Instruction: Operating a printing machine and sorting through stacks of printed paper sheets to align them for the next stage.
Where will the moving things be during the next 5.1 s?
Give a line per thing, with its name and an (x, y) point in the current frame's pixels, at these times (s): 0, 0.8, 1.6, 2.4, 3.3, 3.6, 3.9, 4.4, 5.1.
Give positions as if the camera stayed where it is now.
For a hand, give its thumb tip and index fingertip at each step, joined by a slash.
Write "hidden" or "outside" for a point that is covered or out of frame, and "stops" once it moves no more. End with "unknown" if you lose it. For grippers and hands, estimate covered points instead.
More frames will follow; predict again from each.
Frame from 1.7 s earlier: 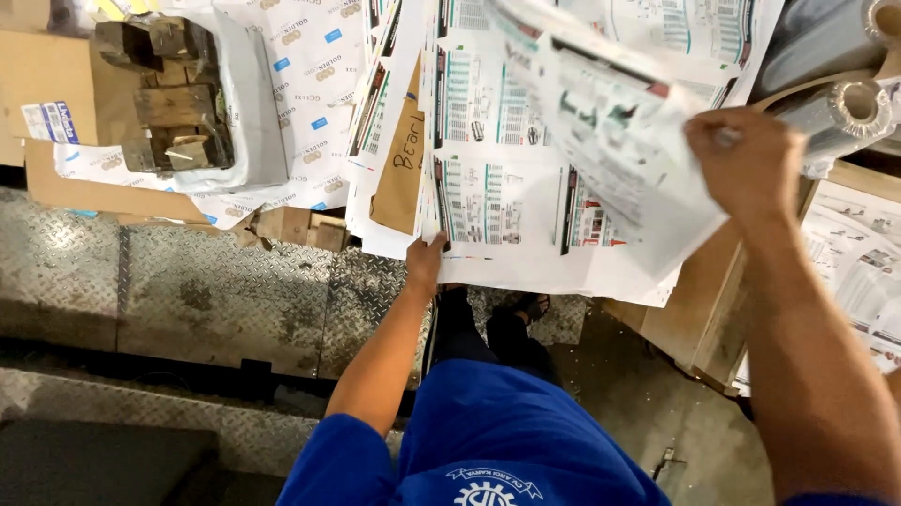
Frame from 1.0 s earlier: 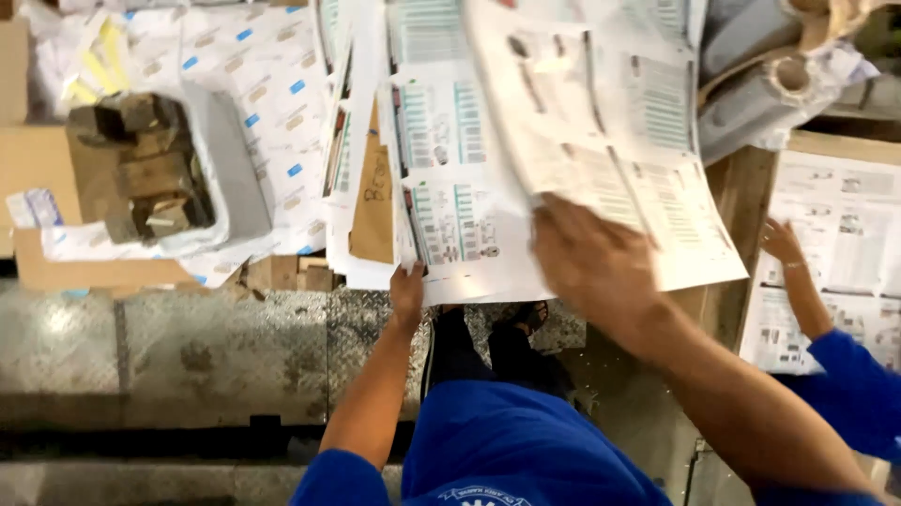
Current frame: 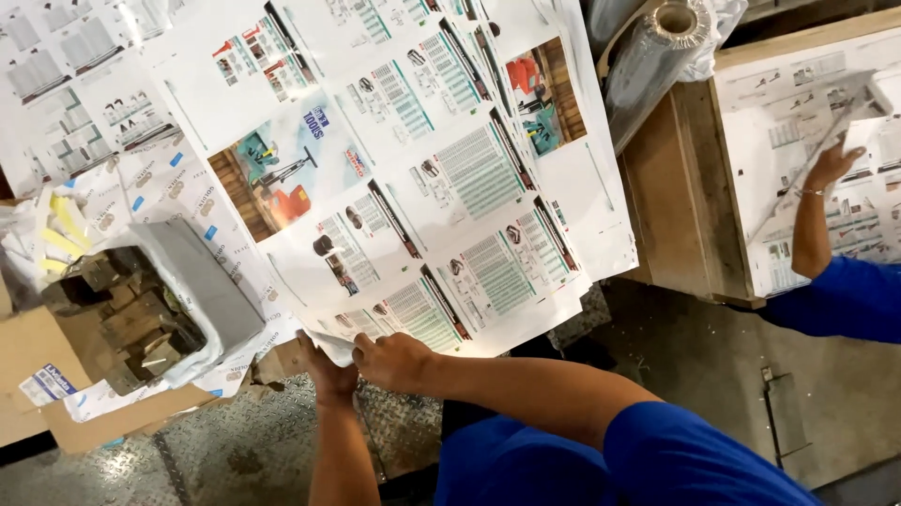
bunch of printed tool catalog sheets: (383, 176) (394, 184) (358, 212) (425, 106) (388, 82) (380, 82) (383, 88) (394, 113) (389, 139)
left hand: (325, 325)/(334, 307) (338, 316)/(330, 307) (371, 353)/(374, 347) (471, 246)/(474, 245) (296, 263)/(281, 277) (272, 273)/(274, 278) (275, 280)/(282, 288) (274, 316)/(269, 322) (336, 377)/(339, 364)
right hand: (373, 365)/(370, 347) (540, 313)/(567, 295) (530, 240)/(550, 202) outside (490, 174)/(490, 169) (480, 175)/(480, 166) (481, 187)/(478, 177) (491, 215)/(488, 206) (522, 149)/(521, 133)

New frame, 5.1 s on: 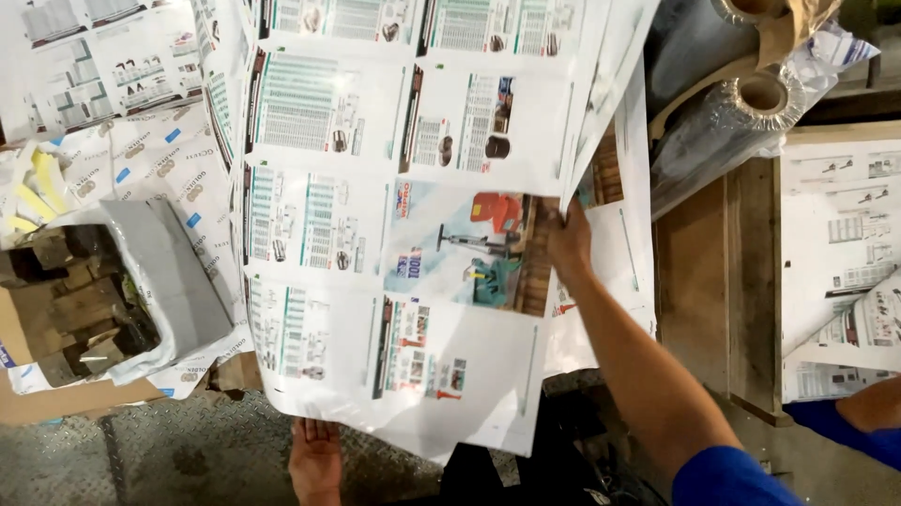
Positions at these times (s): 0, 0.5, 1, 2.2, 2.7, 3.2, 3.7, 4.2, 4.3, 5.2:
bunch of printed tool catalog sheets: (401, 176) (423, 143) (435, 166) (511, 202) (533, 200) (516, 196) (522, 198) (516, 218) (509, 221) (499, 218)
left hand: (294, 429)/(302, 410) (344, 394)/(349, 391) (347, 395)/(354, 389) (566, 386)/(560, 379) (604, 331)/(589, 314) (570, 308)/(553, 298) (570, 301)/(557, 292) (516, 257)/(499, 255) (511, 255)/(494, 250) (483, 244)/(469, 244)
right hand: (550, 217)/(553, 196) (582, 191)/(609, 154) (609, 279)/(613, 266) (599, 375)/(613, 372) (639, 362)/(622, 350) (641, 363)/(635, 355) (645, 361)/(645, 352) (635, 356)/(637, 352) (629, 355)/(633, 354) (640, 354)/(636, 352)

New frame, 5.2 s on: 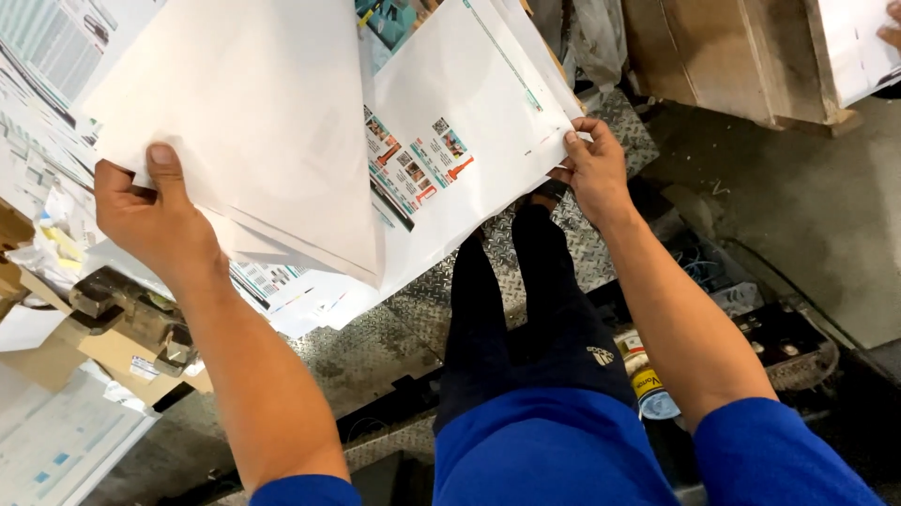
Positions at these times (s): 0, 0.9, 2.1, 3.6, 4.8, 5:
bunch of printed tool catalog sheets: (211, 77) (213, 75) (237, 98) (177, 11) stops
left hand: (156, 140)/(155, 146) (171, 137)/(171, 143) (206, 137)/(209, 162) (407, 180)/(424, 181) (497, 343)/(460, 299) (492, 340)/(457, 302)
right hand: (571, 131)/(568, 130) (566, 133)/(563, 121) (570, 128)/(566, 115) (589, 136)/(589, 120) (634, 253)/(634, 235) (659, 253)/(654, 228)

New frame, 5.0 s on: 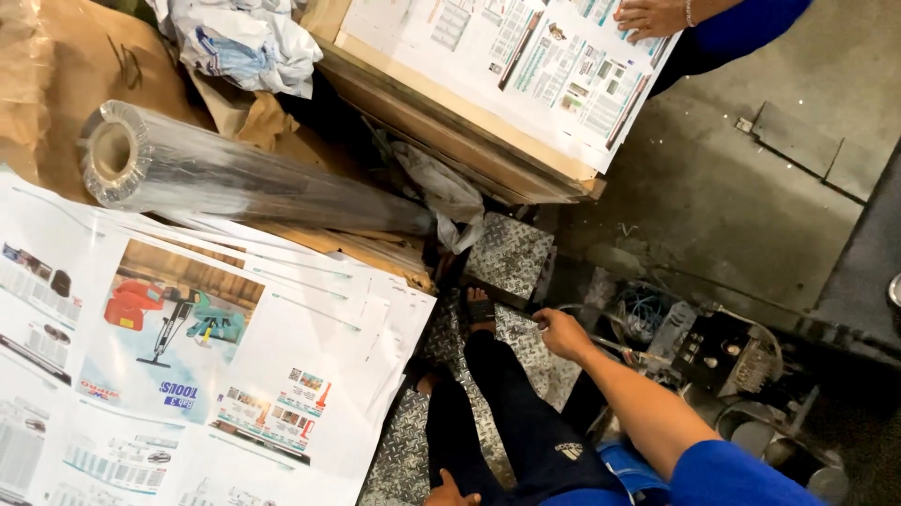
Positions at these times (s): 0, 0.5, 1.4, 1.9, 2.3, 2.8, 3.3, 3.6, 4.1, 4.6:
bunch of printed tool catalog sheets: (82, 368) (82, 368) (82, 368) (82, 368) (101, 401) (120, 380) (93, 427) (102, 408) (93, 412) (71, 418)
left hand: (485, 488)/(442, 463) (465, 482)/(437, 458) (316, 466)/(292, 449) outside outside outside outside outside outside outside
right hand: (550, 336)/(537, 317) (542, 331)/(538, 322) (371, 394)/(358, 377) outside outside outside outside outside outside outside

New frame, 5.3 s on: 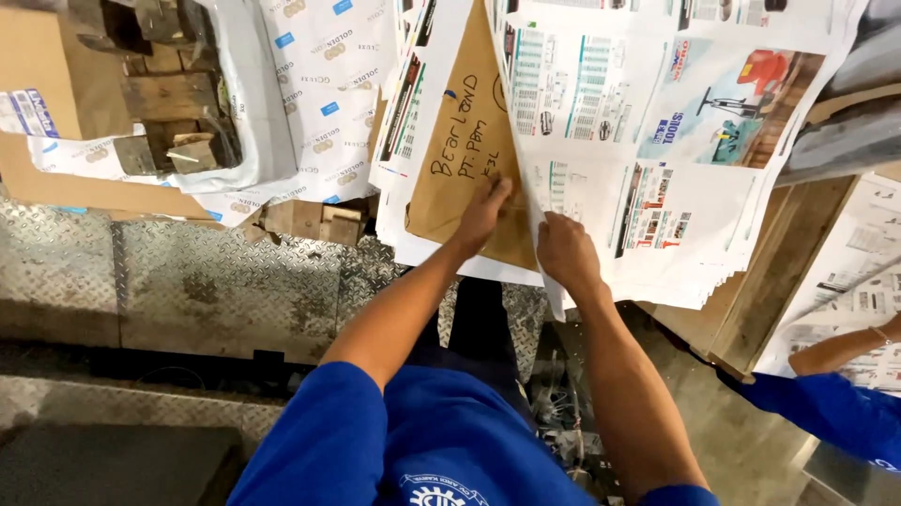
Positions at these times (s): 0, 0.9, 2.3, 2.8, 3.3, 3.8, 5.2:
bunch of printed tool catalog sheets: (673, 49) (659, 45) (662, 30) stops
left hand: (507, 181)/(502, 172) (485, 101)/(472, 74) (496, 100)/(424, 76) (506, 103)/(424, 67) (510, 108)/(428, 69) (509, 103)/(427, 71) (516, 96)/(430, 62)
right hand: (543, 225)/(544, 232) (497, 226)/(498, 217) (541, 221)/(561, 194) (577, 109)/(599, 77) outside outside outside

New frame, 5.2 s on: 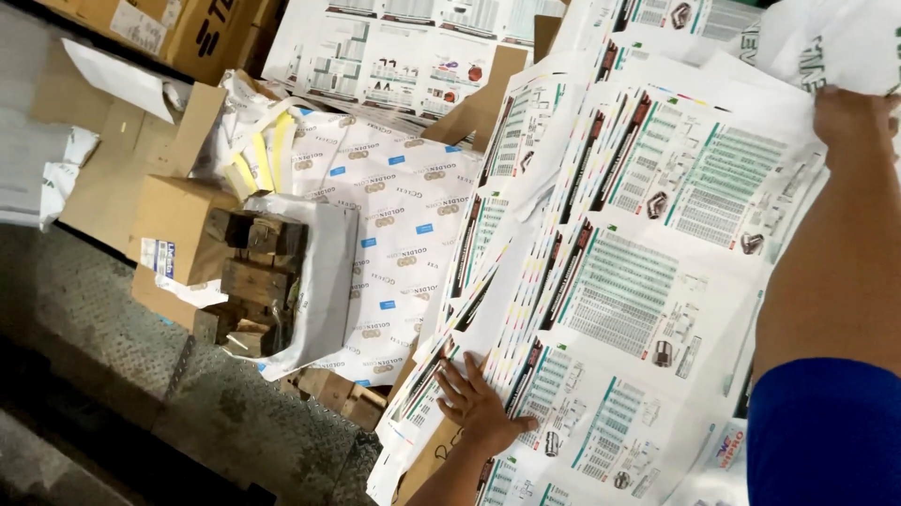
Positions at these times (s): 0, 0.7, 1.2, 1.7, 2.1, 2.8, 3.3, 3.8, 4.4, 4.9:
bunch of printed tool catalog sheets: (732, 387) (732, 387) (732, 387) (732, 387) (732, 387) (732, 387) (732, 387) (732, 387) (696, 371) (698, 363)
white wrapping paper with green NEVIA logos: (833, 45) (780, 66) (719, 91) (458, 131) (323, 151) (372, 171) (345, 131) stops
left hand: (534, 421)/(457, 357) (536, 418)/(459, 357) (532, 420)/(460, 358) (525, 425)/(454, 365) (530, 424)/(454, 360) (536, 410)/(463, 358) (528, 415)/(465, 355) (518, 418)/(451, 355) (521, 407)/(453, 349) outside/(402, 462)

